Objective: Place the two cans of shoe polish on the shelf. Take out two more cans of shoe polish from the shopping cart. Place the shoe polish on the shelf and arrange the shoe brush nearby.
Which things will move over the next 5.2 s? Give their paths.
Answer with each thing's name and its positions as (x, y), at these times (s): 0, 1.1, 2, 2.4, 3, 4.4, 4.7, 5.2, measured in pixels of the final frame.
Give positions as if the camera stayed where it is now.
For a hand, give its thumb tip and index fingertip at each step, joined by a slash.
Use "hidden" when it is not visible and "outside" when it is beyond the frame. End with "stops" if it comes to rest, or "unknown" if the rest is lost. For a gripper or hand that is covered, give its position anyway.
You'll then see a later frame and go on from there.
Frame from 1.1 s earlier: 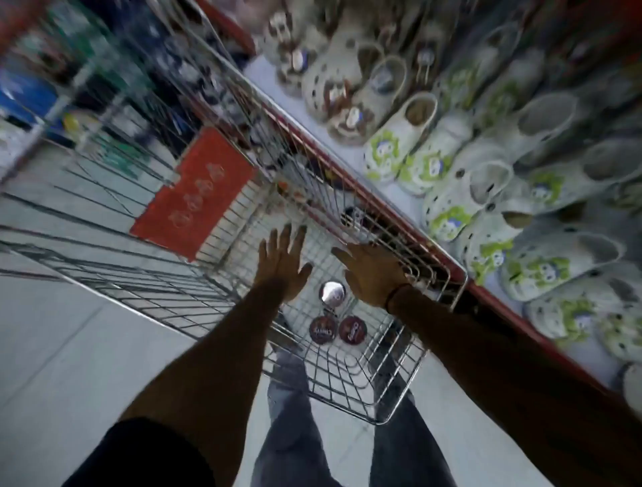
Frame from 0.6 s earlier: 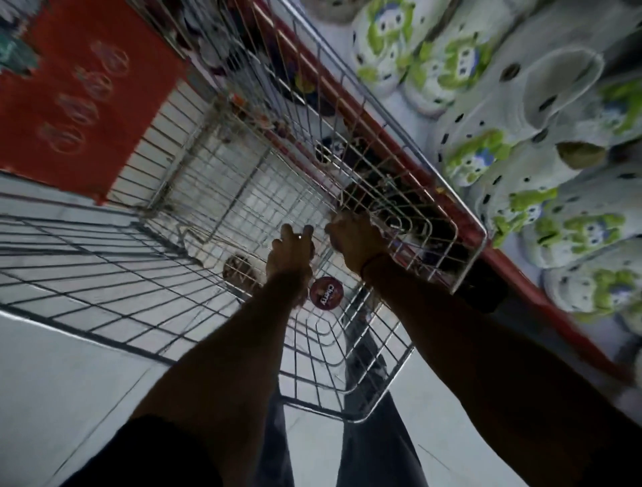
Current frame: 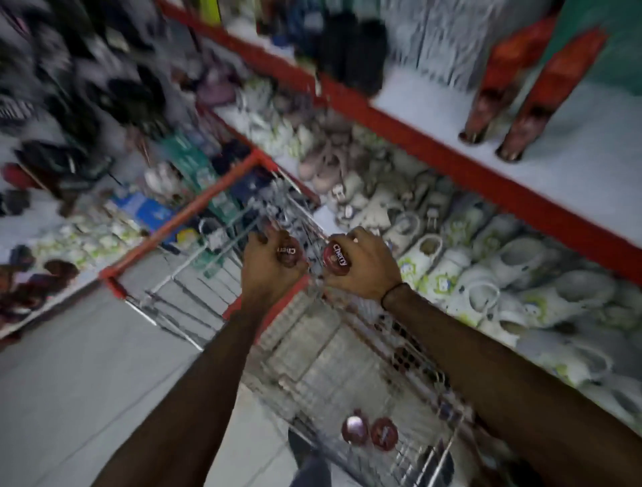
round dark red shoe polish tin: (288, 252) (640, 158) (628, 151) stops
round dark red shoe polish tin: (337, 257) outside outside stops
round dark red shoe polish tin: (355, 429) (355, 429) (355, 429) (355, 429) hidden (628, 184) (632, 180) (624, 179)
round dark red shoe polish tin: (383, 434) (383, 434) (383, 434) (383, 434) hidden outside outside outside
left hand: (305, 258)/(289, 232) outside (517, 169)/(519, 162) (364, 364)/(354, 336) (359, 425)/(354, 390) (620, 204)/(634, 185) (613, 162)/outside (609, 164)/outside
right hand: (327, 274)/(336, 236) outside (564, 188)/(570, 179) (386, 373)/(387, 350) (378, 411)/(380, 393) outside outside outside

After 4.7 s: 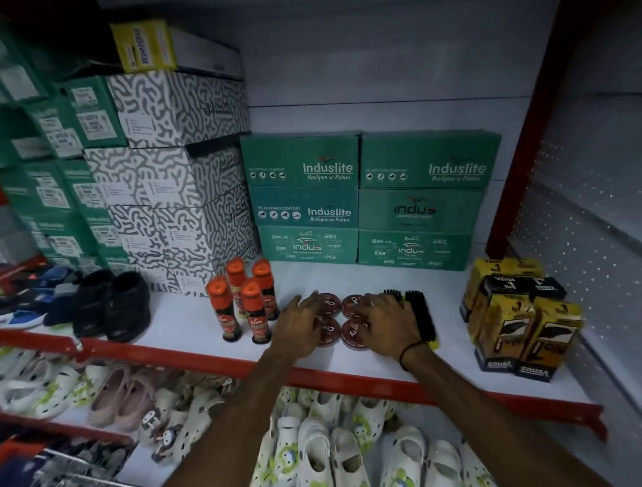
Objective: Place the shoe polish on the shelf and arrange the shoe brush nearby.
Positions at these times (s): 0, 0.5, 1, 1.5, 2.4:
left hand: (314, 323)/(326, 298) (315, 323)/(327, 302) (314, 324)/(328, 303) (390, 338)/(384, 302) (394, 350)/(394, 306)
right hand: (358, 327)/(353, 307) (357, 322)/(350, 307) (356, 324)/(350, 308) (404, 324)/(406, 289) (418, 349)/(409, 305)

